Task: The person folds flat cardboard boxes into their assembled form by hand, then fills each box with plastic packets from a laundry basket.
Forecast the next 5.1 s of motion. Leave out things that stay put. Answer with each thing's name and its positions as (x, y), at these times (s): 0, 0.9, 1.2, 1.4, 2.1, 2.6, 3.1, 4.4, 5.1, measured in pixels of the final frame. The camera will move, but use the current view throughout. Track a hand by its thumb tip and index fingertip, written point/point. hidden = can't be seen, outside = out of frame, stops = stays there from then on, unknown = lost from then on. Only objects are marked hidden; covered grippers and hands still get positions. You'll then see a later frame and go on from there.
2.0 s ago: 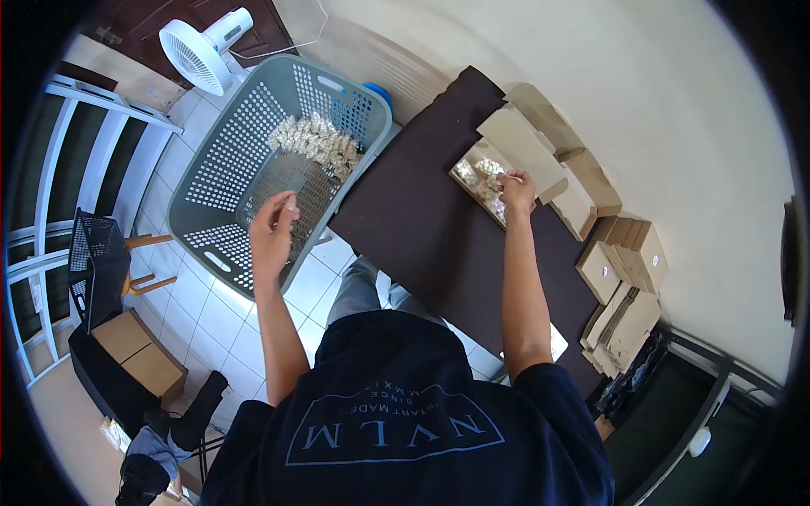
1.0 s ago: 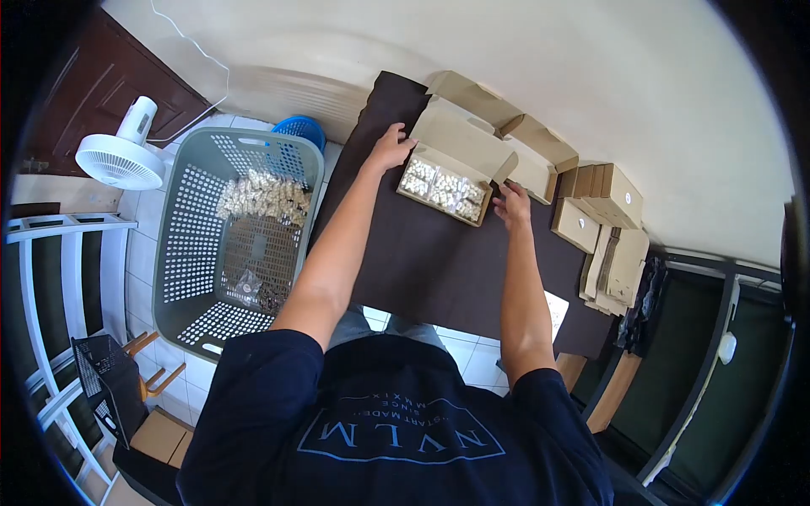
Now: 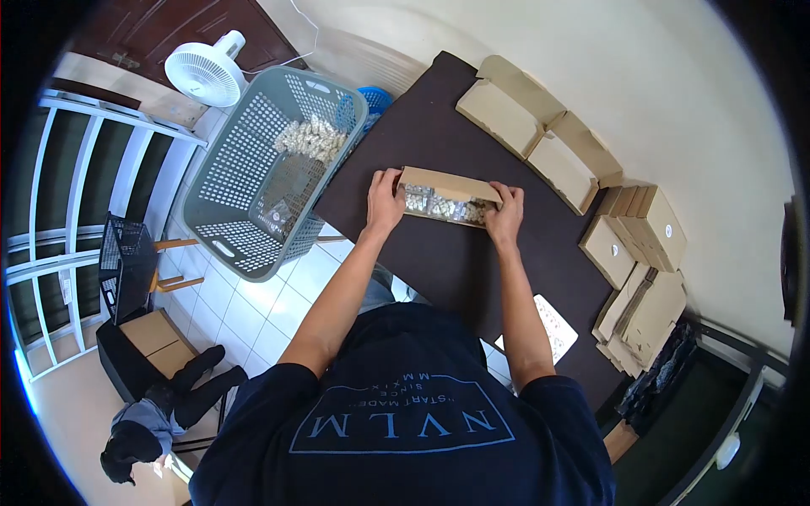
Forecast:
cardboard mailer box filled with packets: (447, 200) (436, 194) stops
left hand: (400, 188)/(398, 174) (418, 217)/(390, 198) (419, 216)/(390, 196) (419, 217)/(390, 196) (425, 217)/(391, 197) (424, 219)/(391, 198) (426, 218)/(388, 204) (443, 219)/(424, 215) (433, 217)/(424, 214)
right hand: (496, 203)/(495, 184) (450, 222)/(449, 194) (449, 219)/(450, 196) (448, 220)/(449, 197) (445, 219)/(447, 197) (443, 220)/(443, 198) (448, 218)/(447, 196) stops

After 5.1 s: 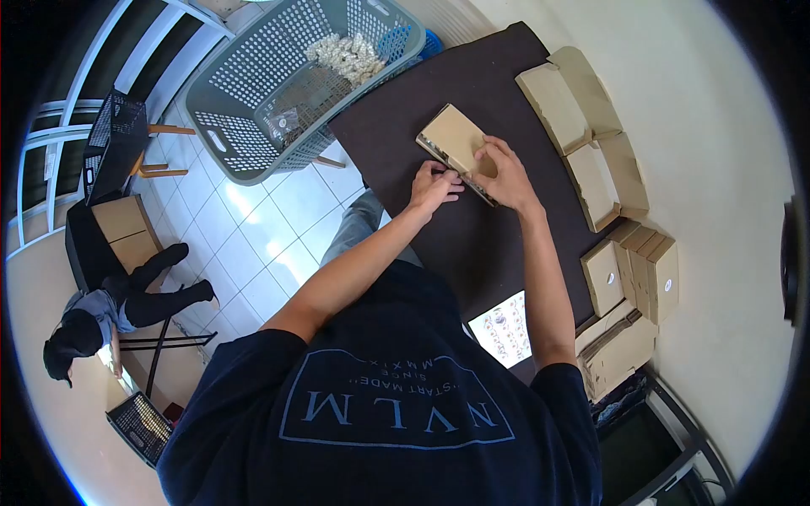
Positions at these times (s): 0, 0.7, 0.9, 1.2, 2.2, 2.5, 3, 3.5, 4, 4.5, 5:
cardboard mailer box filled with packets: (463, 148) (463, 147) (463, 146) (464, 146) (466, 166) (466, 167) (467, 163) (457, 71) (498, 38) (505, 35) (539, 65)
open cardboard mailer box: (563, 101) (563, 101) (563, 101) (563, 101) (563, 101) (563, 101) (563, 101) (563, 101) (560, 97) (509, 138) (497, 157)
left hand: (455, 173)/(445, 167) (455, 167)/(445, 165) (452, 170)/(445, 165) (452, 170)/(445, 164) (434, 167)/(420, 153) (431, 156)/(417, 138) (439, 161)/(431, 136) (431, 62)/(410, 52) (481, 16)/(466, 7) (488, 16)/(471, 7) (510, 43)/(493, 22)
right hand: (474, 177)/(480, 157) (473, 178)/(479, 158) (470, 180)/(476, 159) (466, 180)/(474, 159) (499, 195)/(509, 195) (503, 191)/(511, 195) (495, 196)/(509, 193) (554, 165)/(558, 166) (551, 132)/(552, 129) (489, 183)/(487, 180) (471, 205)/(471, 200)

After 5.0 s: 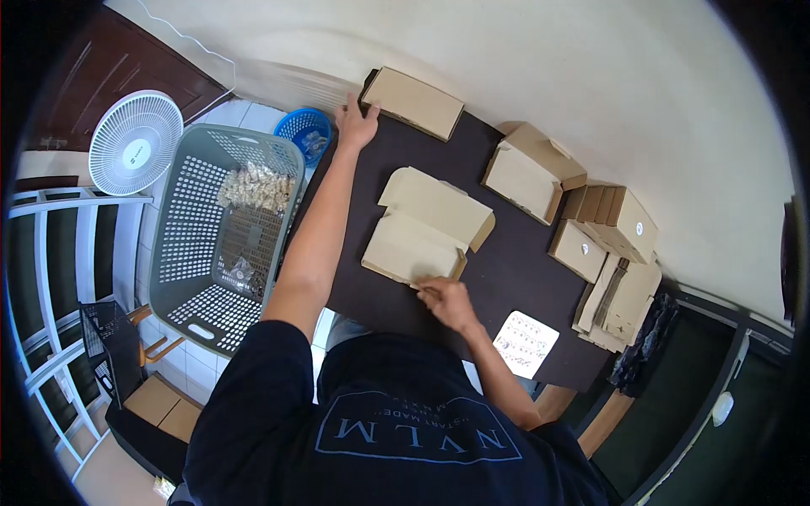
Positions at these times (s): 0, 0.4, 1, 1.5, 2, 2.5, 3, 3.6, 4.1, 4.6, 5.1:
open cardboard mailer box: (423, 235) (423, 244) (398, 273) (395, 271) (393, 270) (396, 271) (409, 277) (408, 289) (409, 216) (412, 149) (415, 143)
left hand: (374, 105)/(348, 93) (387, 217)/(380, 204) (356, 263)/(353, 258) (351, 262)/(351, 260) (351, 263)/(348, 260) (354, 262)/(350, 261) (356, 269)/(353, 262) (362, 283)/(356, 278) (362, 205)/(354, 197) (354, 155)/(335, 140) (290, 297)/(285, 287)
right hand: (424, 291)/(423, 286) (463, 250)/(468, 242) (440, 264)/(447, 252) (577, 256)/(591, 249) (566, 257)/(582, 252) (567, 255)/(578, 254) (504, 267)/(514, 248) (451, 277)/(456, 269) (445, 218)/(459, 198) (457, 177)/(477, 162) (406, 265)/(404, 264)

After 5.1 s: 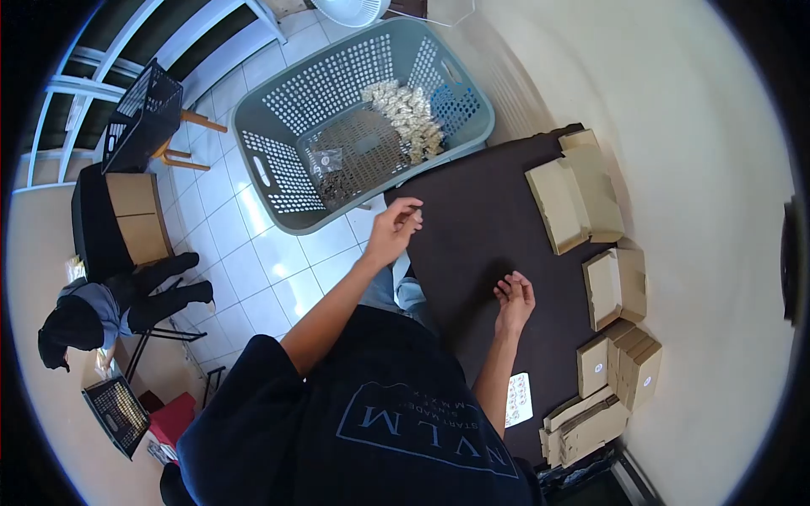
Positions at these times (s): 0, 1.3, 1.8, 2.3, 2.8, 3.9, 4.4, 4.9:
clear packet of white pieces: hidden hidden (412, 104) (395, 87) (451, 183) (502, 333) (505, 319) (587, 238)
left hand: (417, 217)/(420, 204) (257, 169)/(250, 168) (216, 178)/(207, 184) (302, 113)/(307, 110) (441, 159)/(452, 164) (512, 311)/(509, 316) (507, 306)/(506, 305) (454, 255)/(455, 246)
right hand: (519, 275)/(515, 273) (449, 71)/(456, 65) (413, 100)/(422, 106) (391, 97)/(394, 96) (459, 194)/(474, 186) (518, 322)/(515, 321) (518, 319)/(515, 315) (596, 230)/(592, 224)

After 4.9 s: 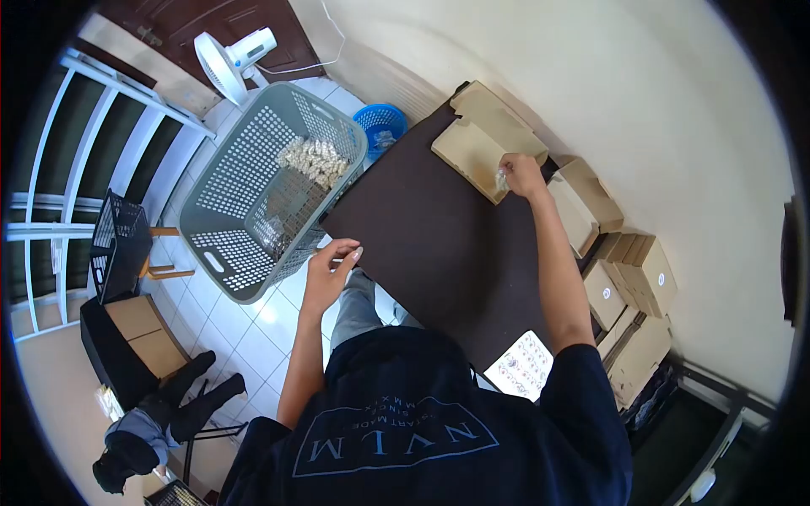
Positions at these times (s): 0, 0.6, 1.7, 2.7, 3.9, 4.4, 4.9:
clear packet of white pieces: (502, 177) (492, 192) stops
clear packet of white pieces: hidden hidden (329, 161) (344, 202) (411, 300) (393, 247) (407, 265)
left hand: (357, 254)/(357, 246) (263, 217)/(266, 214) (335, 164)/(329, 156) (331, 222)/(333, 216) (420, 280)/(418, 283) (388, 227)/(390, 231) (400, 237)/(402, 244)
right hand: (508, 166)/(502, 162) (488, 179)/(485, 157) (456, 307)/(465, 302) (347, 195)/(346, 190) (426, 298)/(431, 298) (449, 280)/(462, 294) (442, 269)/(447, 280)

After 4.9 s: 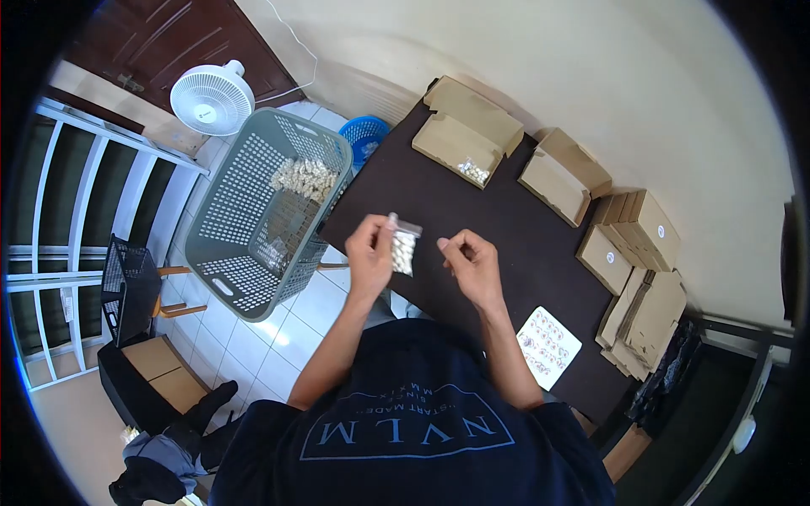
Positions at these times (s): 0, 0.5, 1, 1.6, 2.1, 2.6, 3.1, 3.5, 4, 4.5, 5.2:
clear packet of white pieces: (402, 248) (464, 168) (481, 157) stops
clear packet of white pieces: hidden hidden hidden hidden (323, 183) (328, 184) (297, 194) (394, 362) (415, 447) (335, 424) (372, 375)
left hand: (391, 221)/(395, 229) (355, 218)/(349, 203) (297, 239)/(296, 230) (277, 198)/(280, 195) (333, 184)/(327, 181) (327, 184)/(324, 183) (287, 204)/(292, 186) (392, 357)/(395, 352) (421, 438)/(424, 436) (347, 415)/(346, 413) (381, 366)/(383, 365)
right hand: (436, 246)/(443, 257) (470, 172)/(472, 169) (489, 155)/(488, 153) (483, 153)/(483, 153) (452, 253)/(452, 257) (450, 304)/(452, 308) (326, 212)/(334, 202) (404, 360)/(402, 360) (429, 454)/(428, 449) (344, 432)/(350, 428) (384, 368)/(386, 370)

